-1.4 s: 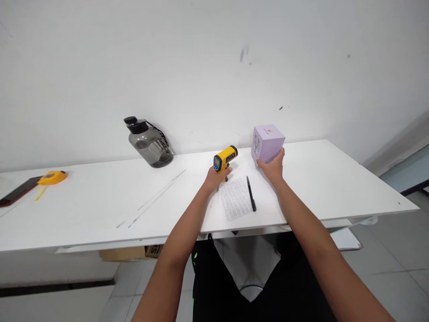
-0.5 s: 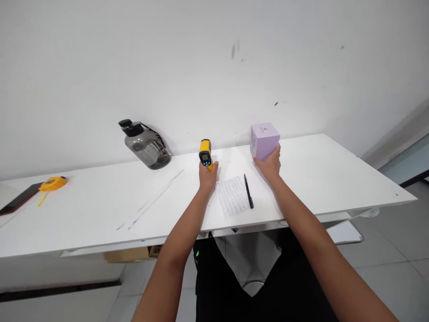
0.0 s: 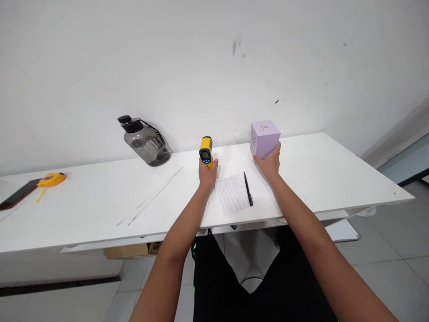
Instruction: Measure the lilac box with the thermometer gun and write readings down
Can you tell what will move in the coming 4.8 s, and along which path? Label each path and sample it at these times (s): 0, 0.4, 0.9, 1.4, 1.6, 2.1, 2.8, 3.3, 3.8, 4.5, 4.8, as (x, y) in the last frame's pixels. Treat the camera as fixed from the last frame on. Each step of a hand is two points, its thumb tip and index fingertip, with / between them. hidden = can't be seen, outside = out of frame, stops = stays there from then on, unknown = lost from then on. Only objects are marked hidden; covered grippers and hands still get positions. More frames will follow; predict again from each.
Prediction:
black pen: (248, 189) (248, 189) (248, 189) (248, 189) (248, 189) (242, 181) (258, 169) stops
right hand: (254, 156)/(279, 143) (254, 155)/(280, 141) (255, 156)/(279, 140) (250, 168)/(247, 156) (248, 178)/(236, 179) (250, 174)/(245, 174) (249, 168)/(251, 176) (243, 173)/(243, 178) (243, 174)/(244, 181) stops

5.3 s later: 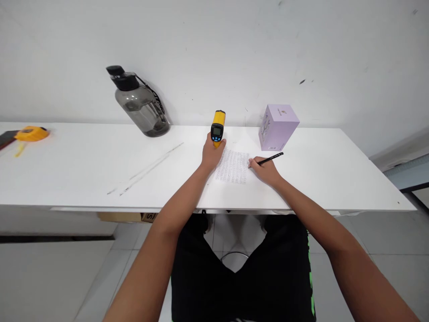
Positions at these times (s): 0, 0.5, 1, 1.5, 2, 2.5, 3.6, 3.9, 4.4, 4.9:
lilac box: (278, 127) (278, 127) (278, 127) (278, 127) (278, 127) (278, 127) (254, 119) (246, 126) stops
black pen: (267, 160) (266, 159) (265, 159) (270, 154) (266, 162) (238, 169) stops
left hand: (224, 140)/(219, 138) (224, 140)/(219, 137) (223, 140)/(218, 134) (223, 139)/(217, 136) (223, 139)/(218, 138) (223, 139)/(218, 136) (227, 141)/(223, 142) stops
right hand: (249, 160)/(250, 169) (250, 160)/(251, 169) (250, 161)/(251, 170) (253, 151)/(252, 162) (258, 152)/(260, 150) (261, 151)/(268, 139) (245, 144)/(270, 125) (242, 149)/(263, 128) stops

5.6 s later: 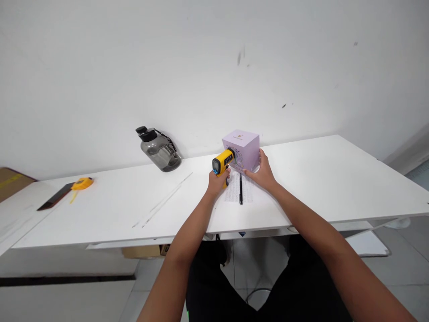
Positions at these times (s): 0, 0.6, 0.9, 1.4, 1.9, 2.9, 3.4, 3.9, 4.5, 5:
yellow and black thermometer gun: (223, 162) (223, 162) (224, 161) (225, 162) (225, 162) (219, 161) (215, 161) (220, 159) (215, 157) (215, 157)
lilac box: (242, 150) (242, 150) (242, 150) (241, 152) (247, 150) (258, 146) stops
black pen: (241, 189) (241, 189) (241, 189) (241, 189) (241, 189) (241, 189) (241, 189) (241, 189) (245, 191) (246, 180)
left hand: (230, 169)/(228, 168) (231, 169)/(228, 170) (232, 169)/(229, 168) (232, 168)/(230, 169) (233, 169)/(230, 169) (228, 165)/(226, 166) (224, 163)/(221, 165) (227, 165)/(223, 165) (223, 163)/(219, 162) (224, 163)/(212, 159)
right hand: (242, 170)/(258, 148) (243, 170)/(258, 147) (243, 170)/(259, 147) (242, 170)/(262, 147) (248, 166)/(267, 145) (263, 159)/(269, 148) (262, 157)/(267, 147) (235, 184)/(240, 185) (241, 182)/(238, 180) (247, 173)/(248, 173)

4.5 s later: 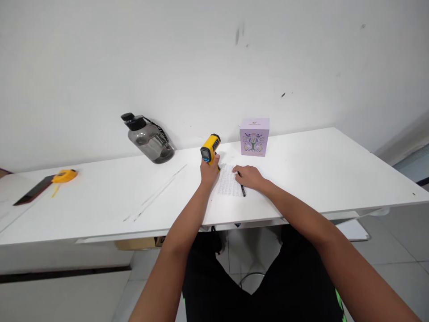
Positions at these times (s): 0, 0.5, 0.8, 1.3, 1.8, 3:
black pen: (241, 183) (243, 172) (261, 171) stops
right hand: (237, 175)/(233, 172) (244, 165)/(245, 165) (249, 165)/(246, 167) (243, 172)/(249, 181) stops

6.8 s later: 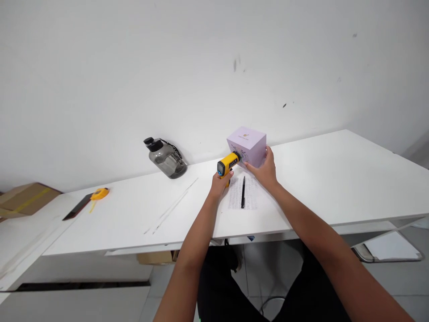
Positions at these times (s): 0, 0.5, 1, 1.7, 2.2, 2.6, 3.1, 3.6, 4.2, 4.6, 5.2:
yellow and black thermometer gun: (228, 164) (225, 164) (225, 163) (225, 163) (219, 163) (215, 162) (215, 163) (215, 163) (215, 164) (215, 163) (210, 168)
lilac box: (247, 148) (245, 152) (245, 152) (246, 150) (251, 150) (255, 150) stops
right hand: (244, 162)/(264, 144) (242, 166)/(260, 150) (243, 166)/(261, 150) (244, 166)/(261, 150) (248, 166)/(266, 149) (251, 164)/(269, 150) stops

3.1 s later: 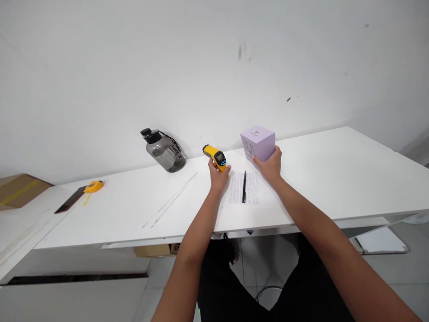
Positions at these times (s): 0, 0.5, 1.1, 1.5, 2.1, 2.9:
yellow and black thermometer gun: (216, 157) (216, 157) (215, 158) (216, 157) (211, 162) (215, 166)
left hand: (229, 166)/(214, 157) (231, 166)/(210, 157) (233, 167)/(210, 157) (231, 167)/(209, 158) (221, 163)/(196, 155) (216, 165)/(204, 162)

